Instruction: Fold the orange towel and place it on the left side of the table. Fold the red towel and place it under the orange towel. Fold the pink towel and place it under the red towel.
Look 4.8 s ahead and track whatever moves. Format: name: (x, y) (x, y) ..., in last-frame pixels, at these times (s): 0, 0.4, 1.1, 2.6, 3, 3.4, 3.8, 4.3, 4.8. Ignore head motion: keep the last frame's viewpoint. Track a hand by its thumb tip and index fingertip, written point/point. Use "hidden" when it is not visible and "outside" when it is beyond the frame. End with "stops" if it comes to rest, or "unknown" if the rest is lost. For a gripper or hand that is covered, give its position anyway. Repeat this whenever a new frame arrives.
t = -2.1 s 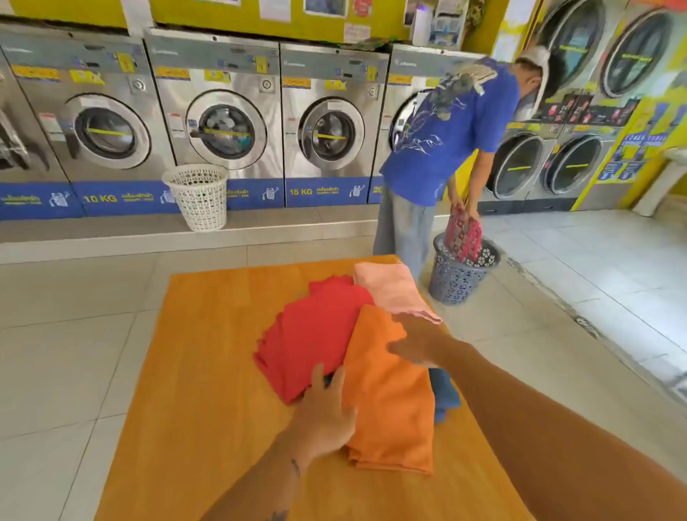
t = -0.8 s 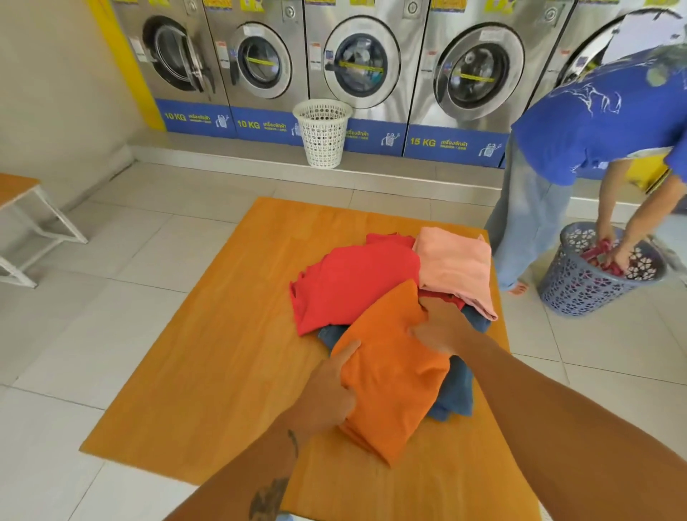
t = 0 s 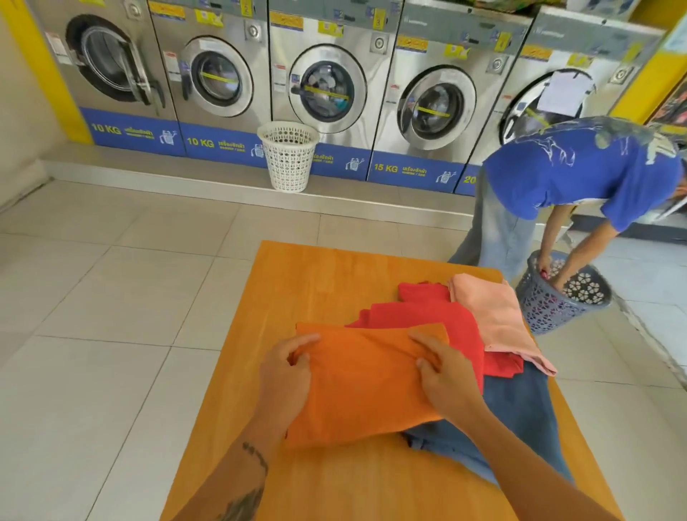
orange folded towel: (365, 382) (312, 324) (312, 275) stops
red folded towel: (435, 322) (435, 322) (435, 322) (385, 365) (306, 329) (293, 335) stops
left hand: (306, 350)/(323, 333) (259, 297)/(275, 282) (275, 257)/(280, 251) (350, 343)/(358, 313) (270, 303)/(282, 283) (256, 322)/(267, 305) (333, 322)/(341, 299) (493, 339)/(484, 327) (512, 343)/(519, 349)
right hand: (420, 361)/(408, 334) (359, 307)/(352, 287) (342, 274)/(348, 258) (437, 366)/(418, 332) (352, 336)/(343, 310) (337, 352)/(334, 319) (421, 354)/(409, 323) (545, 364)/(546, 346) (549, 363)/(541, 348)

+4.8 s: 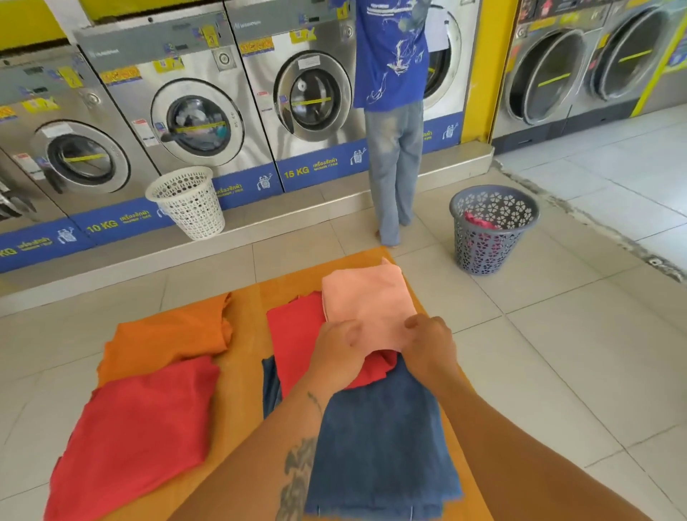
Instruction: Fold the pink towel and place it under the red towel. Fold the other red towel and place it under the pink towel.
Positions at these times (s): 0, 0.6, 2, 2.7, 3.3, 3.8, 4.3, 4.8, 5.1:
pink folded towel: (369, 307) (354, 325) (339, 355) (278, 361) (125, 508) outside outside stops
red folded towel with striped trim: (301, 338) (301, 338) (301, 338) (301, 338) (301, 338) (301, 338) (301, 338) (301, 338) (328, 342)
left hand: (359, 342)/(365, 347) (301, 354)/(319, 321) (314, 398)/(291, 357) (210, 415)/(206, 362) outside outside/(34, 514) (94, 463)/(109, 426) (298, 374)/(291, 344) (304, 368)/(298, 339)
right hand: (414, 342)/(408, 325) (388, 367)/(378, 341) (385, 334)/(382, 300) (329, 337)/(316, 302) outside/(160, 514) outside (263, 466)/(248, 436) (374, 339)/(380, 316) (330, 327)/(362, 300)

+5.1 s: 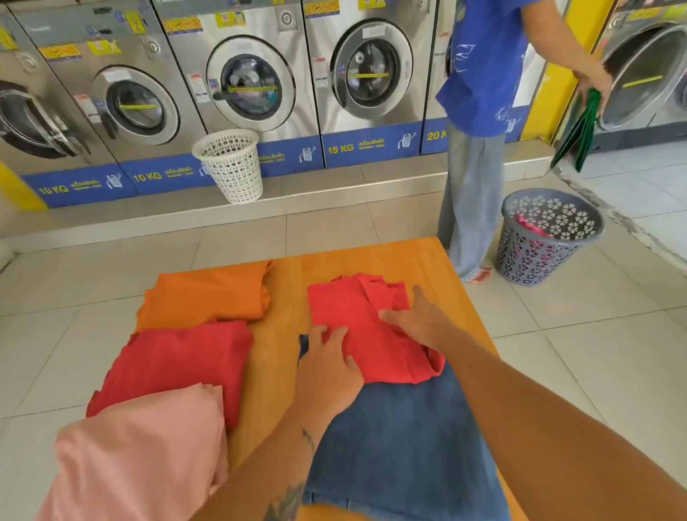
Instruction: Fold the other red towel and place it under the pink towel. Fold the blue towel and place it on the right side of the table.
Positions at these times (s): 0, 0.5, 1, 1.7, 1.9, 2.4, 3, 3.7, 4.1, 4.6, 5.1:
red folded towel with striped trim: (372, 329) (370, 339) (323, 379) outside outside outside outside outside outside outside outside
blue folded denim cloth: (399, 440) (399, 440) (399, 440) (399, 440) (399, 440) (399, 440) (399, 440) (399, 440) (399, 440) (399, 440) (397, 427)
left hand: (347, 352)/(343, 320) (330, 356)/(336, 319) (262, 381)/(278, 339) outside/(24, 489) outside/(1, 519) outside/(8, 472) outside outside outside (240, 497)/(251, 445) (321, 419)/(312, 380)
right hand: (378, 313)/(414, 290) (390, 335)/(401, 307) (361, 371)/(341, 334) (143, 512)/(148, 455) outside/(148, 471) outside/(97, 518) (131, 513)/(182, 450) outside outside (426, 483)/(430, 437) (474, 427)/(475, 391)

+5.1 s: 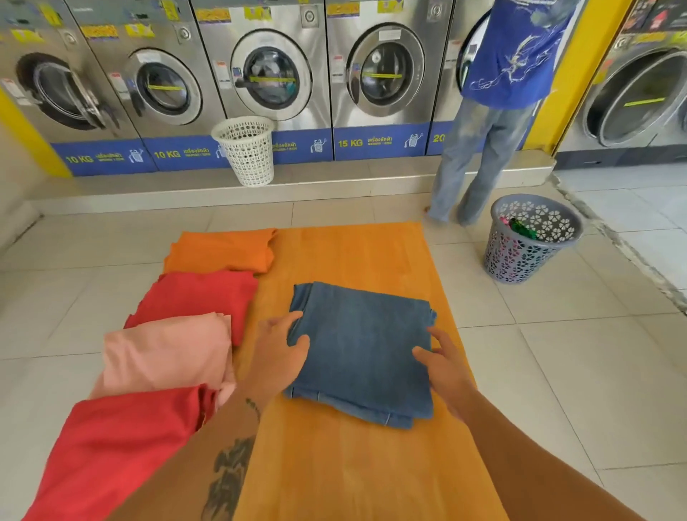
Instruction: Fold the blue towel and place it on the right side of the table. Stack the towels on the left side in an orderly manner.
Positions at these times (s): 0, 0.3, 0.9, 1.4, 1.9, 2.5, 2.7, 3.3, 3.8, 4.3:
red folded towel: (199, 298) (199, 298) (199, 298) (199, 298) (199, 298) (199, 298) (199, 298) (192, 295) (176, 287) (190, 235)
blue folded denim cloth: (361, 350) (358, 345) (359, 258) (362, 264) stops
left hand: (304, 334)/(301, 309) (319, 327)/(316, 302) (320, 251)/(313, 233) (324, 262)/(319, 242) (265, 299)/(270, 280) (116, 347)/(119, 321) (93, 326)/(102, 304) (160, 301)/(169, 284) (165, 289)/(170, 266) (175, 220)/(181, 201)
right hand: (415, 350)/(422, 329) (392, 340)/(398, 315) (391, 248)/(389, 228) (393, 265)/(398, 244) (355, 299)/(349, 277) (245, 340)/(246, 322) (217, 322)/(225, 302) (221, 289)/(221, 284) (214, 291)/(200, 276) (239, 221)/(235, 209)

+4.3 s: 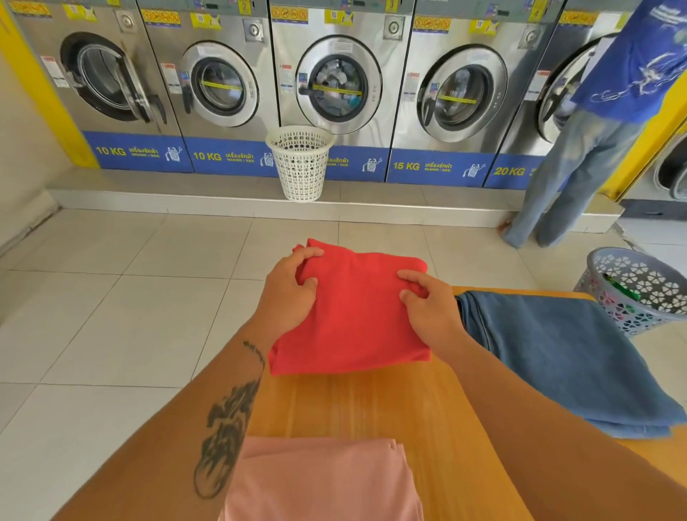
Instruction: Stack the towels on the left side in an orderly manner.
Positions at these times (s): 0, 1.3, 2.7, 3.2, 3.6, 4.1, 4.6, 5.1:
red folded towel: (352, 309) (328, 369) stops
pink folded towel: (322, 481) outside (354, 320) (372, 359) stops
red folded towel with striped trim: outside outside outside outside outside outside outside (359, 446)
left hand: (312, 276)/(325, 250) (275, 511)/(268, 444) (319, 291)/(311, 279) (263, 363)/(273, 341) outside outside outside (288, 402)/(308, 378)
right hand: (405, 288)/(396, 268) outside/(392, 448) (395, 310)/(387, 281) (412, 356)/(408, 319) outside outside outside (419, 409)/(405, 360)

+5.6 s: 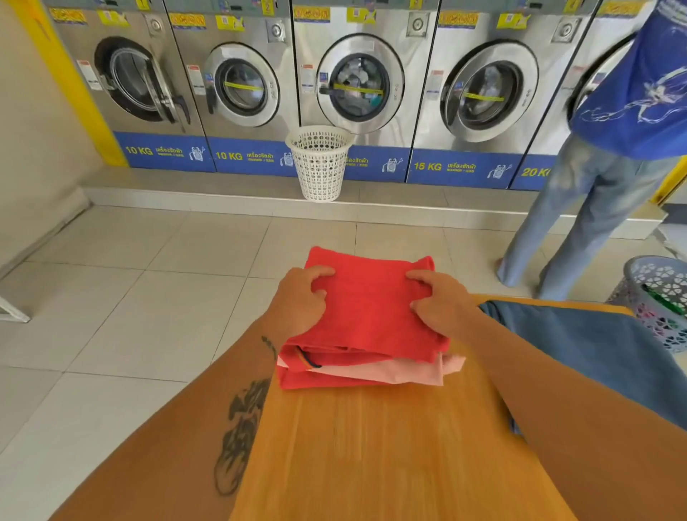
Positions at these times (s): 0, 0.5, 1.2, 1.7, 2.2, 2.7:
left hand: (323, 285)/(337, 267) (358, 286)/(362, 267) (354, 304)/(353, 275) (350, 286)/(352, 270) (337, 278)/(327, 267) (352, 313)/(339, 278)
right hand: (415, 300)/(405, 269) (378, 291)/(379, 258) (394, 313)/(413, 281) (368, 287)/(377, 264) (376, 288)/(384, 266) (390, 326)/(406, 288)

